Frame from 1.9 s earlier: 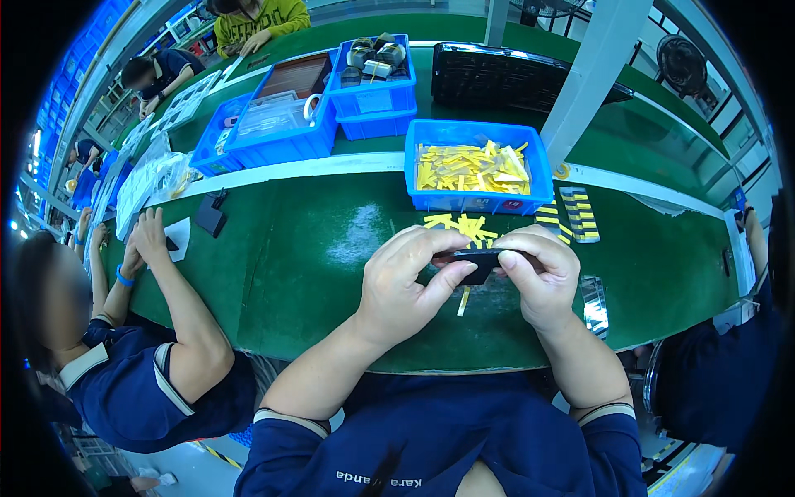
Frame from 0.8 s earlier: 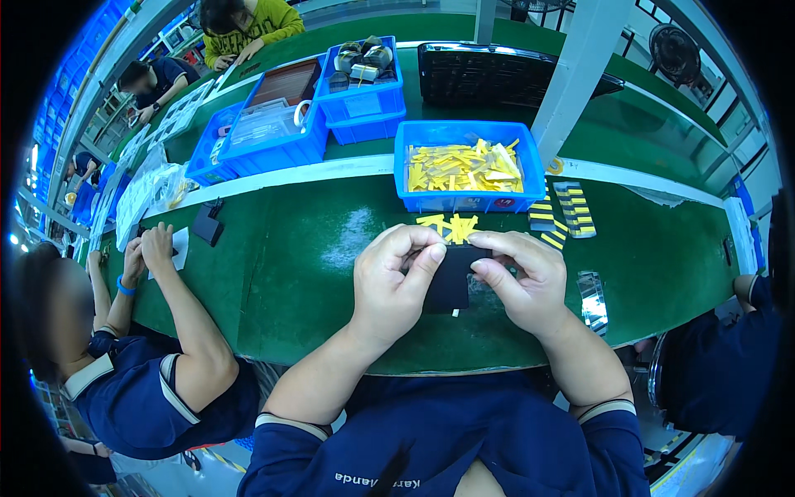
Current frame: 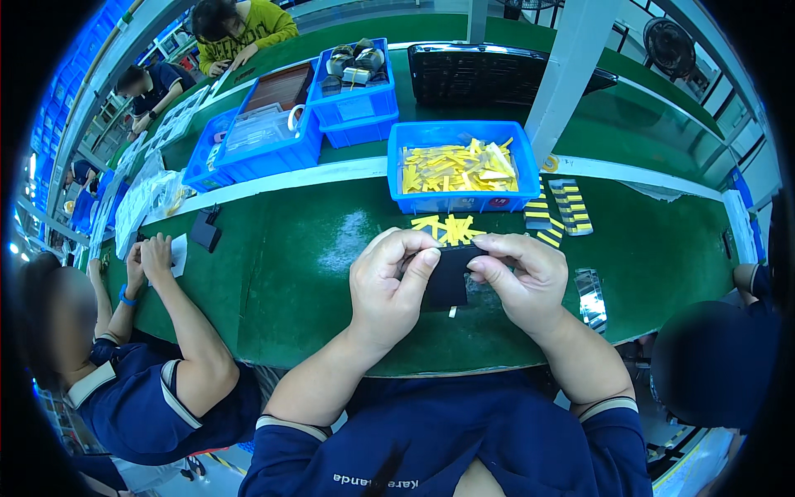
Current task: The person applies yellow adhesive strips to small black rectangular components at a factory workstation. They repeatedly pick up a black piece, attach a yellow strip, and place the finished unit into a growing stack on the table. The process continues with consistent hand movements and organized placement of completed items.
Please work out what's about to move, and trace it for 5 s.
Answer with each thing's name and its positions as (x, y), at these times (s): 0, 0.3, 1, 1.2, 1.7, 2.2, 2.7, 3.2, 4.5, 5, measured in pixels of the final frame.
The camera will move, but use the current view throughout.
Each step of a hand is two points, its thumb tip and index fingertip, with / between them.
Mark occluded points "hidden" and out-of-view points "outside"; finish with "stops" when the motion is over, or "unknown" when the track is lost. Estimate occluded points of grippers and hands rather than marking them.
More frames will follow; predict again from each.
black L-shaped component: (448, 272) (446, 269) (450, 265) (452, 267) (456, 268) (459, 268) (453, 272) (455, 274) (453, 280) (449, 289)
left hand: (433, 251)/(431, 249) (433, 247)/(432, 245) (449, 255)/(442, 244) (441, 253)/(435, 243) (446, 258)/(441, 251) (442, 261)/(441, 259) (444, 263)/(435, 253) (440, 260)/(434, 254) (446, 266)/(436, 262) (450, 272)/(443, 262)
right hand: (468, 267)/(475, 240) (471, 263)/(470, 241) (470, 261)/(473, 245) (469, 260)/(472, 245) (472, 257)/(478, 245) (471, 257)/(476, 246) (468, 261)/(473, 250) (468, 260)/(472, 250) (467, 266)/(471, 256) (464, 269)/(468, 260)

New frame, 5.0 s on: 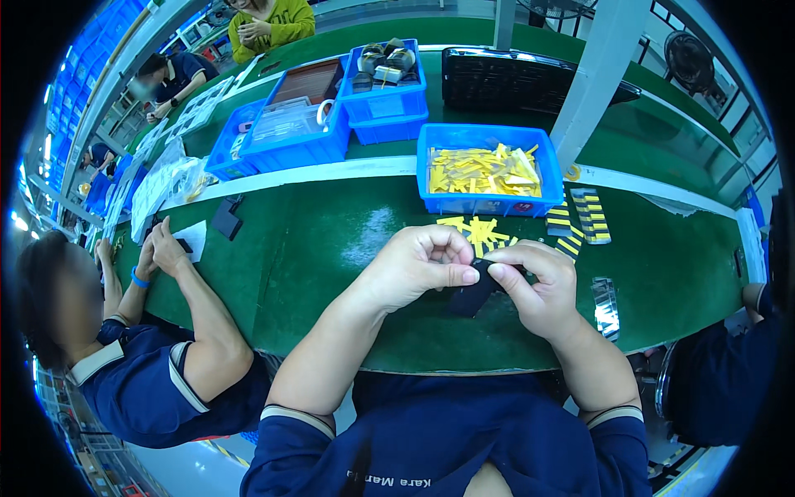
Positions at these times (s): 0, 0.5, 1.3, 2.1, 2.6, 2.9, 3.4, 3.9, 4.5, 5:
black L-shaped component: (473, 288) (476, 285) (479, 280) (476, 284) (478, 283) (478, 286) (481, 281) (490, 269) stops
right hand: (490, 270)/(493, 261) (493, 268)/(495, 261) (494, 268)/(499, 257) (491, 273)/(496, 263) (494, 269)/(499, 258) (493, 273)/(496, 261) (500, 261)/(500, 253) (511, 246)/(511, 239) (514, 244)/(510, 239) (507, 245)/(506, 238)

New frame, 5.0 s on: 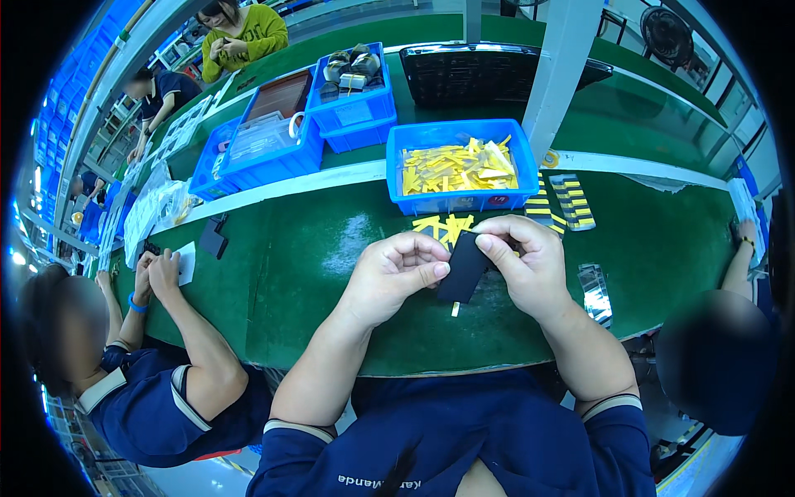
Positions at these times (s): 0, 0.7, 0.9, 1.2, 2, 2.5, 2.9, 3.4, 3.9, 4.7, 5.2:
black L-shaped component: (463, 267) (460, 274) (460, 272) (460, 276) (464, 275) (454, 283) (448, 274) stops
left hand: (445, 268)/(446, 255) (448, 263)/(449, 258) (441, 255)/(445, 251) (447, 263)/(448, 260) (446, 278)/(450, 260) (447, 264)/(449, 241) (436, 252)/(436, 235) (438, 259)/(440, 238) (435, 255)/(437, 242) (442, 260)/(439, 235) (443, 258)/(441, 244)
right hand: (480, 241)/(479, 234) (472, 252)/(473, 243) (474, 248)/(474, 239) (472, 250)/(473, 242) (479, 246)/(475, 238) (465, 260)/(465, 249) (470, 245)/(467, 240) (471, 250)/(471, 248) (469, 251)/(470, 249) (469, 248)/(466, 247) (466, 255)/(464, 251)

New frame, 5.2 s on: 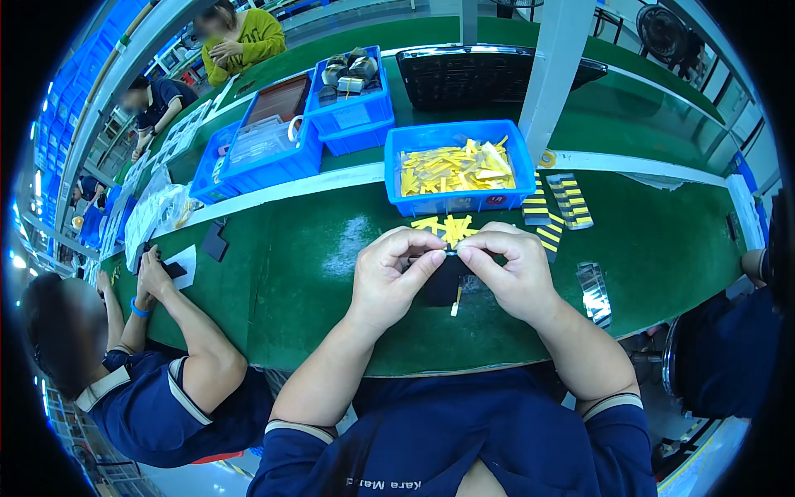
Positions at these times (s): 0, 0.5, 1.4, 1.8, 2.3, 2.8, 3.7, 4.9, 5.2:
black L-shaped component: (443, 276) (442, 264) (458, 271) (459, 273) (455, 284) (458, 289) (450, 271) (445, 274) (436, 284)
left hand: (441, 257)/(440, 244) (426, 251)/(425, 242) (457, 267)/(448, 252) (448, 263)/(446, 255) (442, 261)/(443, 255) (452, 262)/(444, 256) (428, 250)/(432, 249) (439, 262)/(438, 238) (421, 268)/(423, 253)
right hand: (464, 255)/(463, 251) (467, 255)/(465, 242) (468, 256)/(463, 245) (466, 259)/(461, 248) (463, 267)/(459, 245) (470, 269)/(465, 255) (473, 255)/(473, 240) (465, 256)/(464, 246) (457, 257)/(453, 237)

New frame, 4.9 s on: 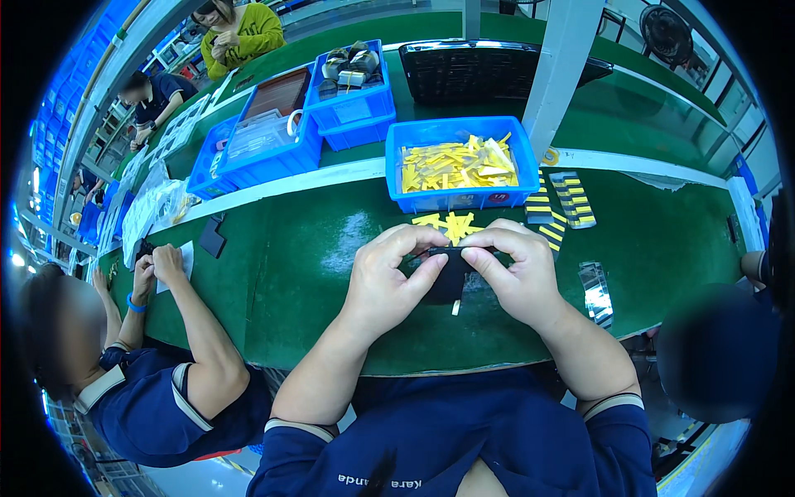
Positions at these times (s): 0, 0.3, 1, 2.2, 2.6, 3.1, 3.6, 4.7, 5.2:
black L-shaped component: (447, 273) (437, 283) (304, 230) stops
long glossy sheet of yellow adhesive strips: (596, 293) (596, 293) (596, 293) (592, 275) (589, 272) (591, 273) (594, 273) (623, 257) (608, 209)
left hand: (441, 261)/(440, 236) (422, 266)/(424, 251) (286, 215)/(276, 204) (438, 282)/(451, 264) (528, 352)/(543, 342) (531, 356)/(548, 344) (529, 359)/(549, 346) (525, 365)/(548, 344) (531, 356)/(550, 336)

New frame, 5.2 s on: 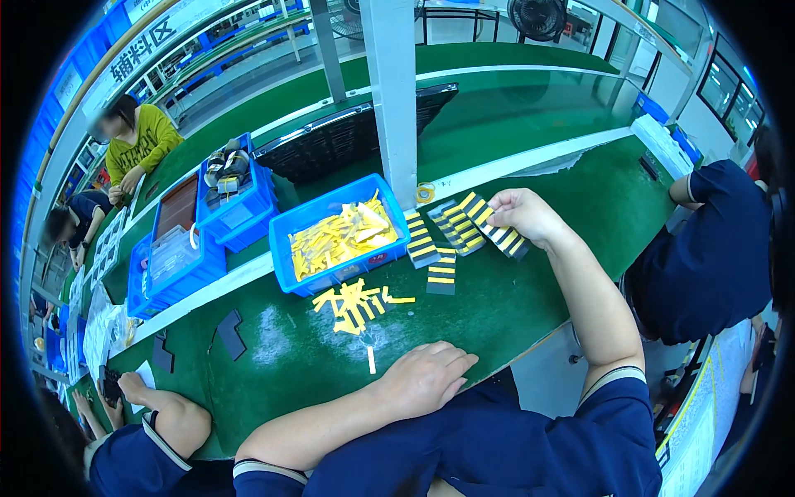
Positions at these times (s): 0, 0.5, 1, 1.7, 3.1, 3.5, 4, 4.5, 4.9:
long glossy sheet of yellow adhesive strips: (493, 224) (479, 214) (470, 208) (463, 219) stops
medium sheet of yellow adhesive strips: (420, 241) (420, 241) (420, 241) (420, 240) (440, 316) (434, 322) (441, 312) (462, 305) (451, 299)
short sheet of yellow adhesive strips: (441, 271) (441, 271) (441, 271) (441, 271) (441, 271) (441, 271) (441, 271) (503, 339) (514, 333)
left hand: (462, 384)/(474, 360) (458, 385)/(469, 363) (456, 384)/(468, 364) (457, 379)/(466, 364) (434, 331)/(426, 287) (428, 331)/(421, 281) (424, 319)/(429, 283) (443, 317)/(447, 292) (437, 316)/(439, 292)
right hand: (489, 221)/(485, 216) (475, 209)/(470, 204) (475, 221)/(478, 220) (432, 238)/(436, 221) (455, 329)/(458, 295) (449, 333)/(450, 304) (456, 299)/(457, 274) (512, 317)/(513, 309) (513, 324)/(513, 312)

